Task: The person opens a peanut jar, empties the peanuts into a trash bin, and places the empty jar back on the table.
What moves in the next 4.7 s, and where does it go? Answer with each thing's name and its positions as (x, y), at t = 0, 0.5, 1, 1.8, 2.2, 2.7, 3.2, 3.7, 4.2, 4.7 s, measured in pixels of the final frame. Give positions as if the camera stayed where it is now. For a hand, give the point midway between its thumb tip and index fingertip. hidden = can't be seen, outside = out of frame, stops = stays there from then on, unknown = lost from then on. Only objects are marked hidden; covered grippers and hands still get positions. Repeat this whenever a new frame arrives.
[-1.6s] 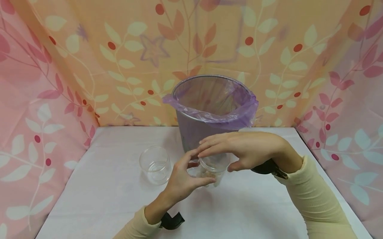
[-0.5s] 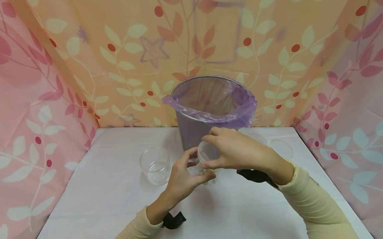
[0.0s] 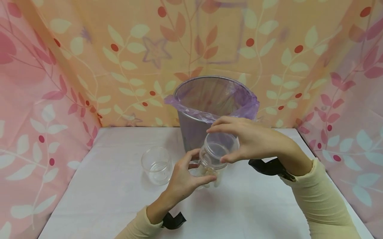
clear round jar lid: (220, 144) (230, 137) (232, 136) (246, 131) (254, 129) (262, 130) (262, 133) (260, 137) (260, 144) (260, 151)
right hand: (213, 148) (223, 140) (224, 139) (239, 132) (248, 130) (256, 132) (257, 135) (257, 138) (257, 146) (257, 152)

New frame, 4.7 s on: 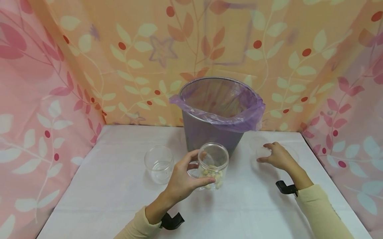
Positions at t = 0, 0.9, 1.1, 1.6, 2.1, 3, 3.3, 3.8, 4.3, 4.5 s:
clear round jar lid: (264, 153) (262, 162) (262, 163) (262, 165) stops
right hand: (261, 154) (260, 163) (259, 164) (258, 166) (257, 164) (269, 125) (270, 120) (272, 109) (267, 100) (261, 99)

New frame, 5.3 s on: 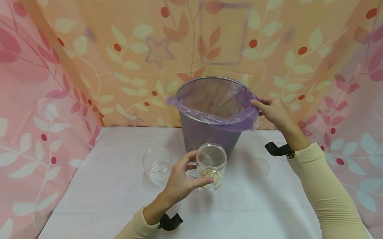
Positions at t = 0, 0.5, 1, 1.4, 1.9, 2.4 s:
clear plastic jar: (211, 167) (206, 164) (183, 136) (160, 106) (158, 76) (156, 64)
peanuts: (211, 178) (207, 176) (187, 148) (165, 122) (160, 95) (154, 83)
left hand: (208, 167) (203, 163) (178, 136) (155, 104) (154, 74) (155, 60)

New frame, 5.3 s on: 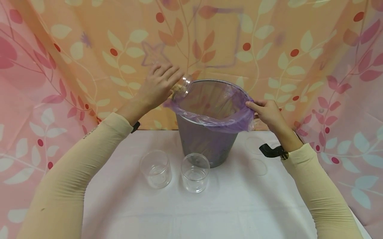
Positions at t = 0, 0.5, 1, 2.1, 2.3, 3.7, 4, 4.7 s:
peanuts: (177, 88) (179, 91) (185, 102) hidden hidden hidden hidden hidden
right hand: (246, 103) (247, 103) (246, 104) (247, 103) (247, 103) (247, 103) (248, 104) (255, 96)

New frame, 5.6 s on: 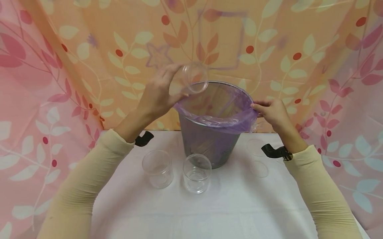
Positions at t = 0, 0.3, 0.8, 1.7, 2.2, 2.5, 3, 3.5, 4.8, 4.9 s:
clear plastic jar: (186, 82) (188, 84) (191, 90) (213, 136) (220, 147) (228, 156) (239, 168) (240, 173) (237, 175) (237, 175)
left hand: (183, 80) (182, 80) (184, 90) (207, 137) (215, 150) (225, 159) (236, 168) (238, 174) (234, 174) (234, 174)

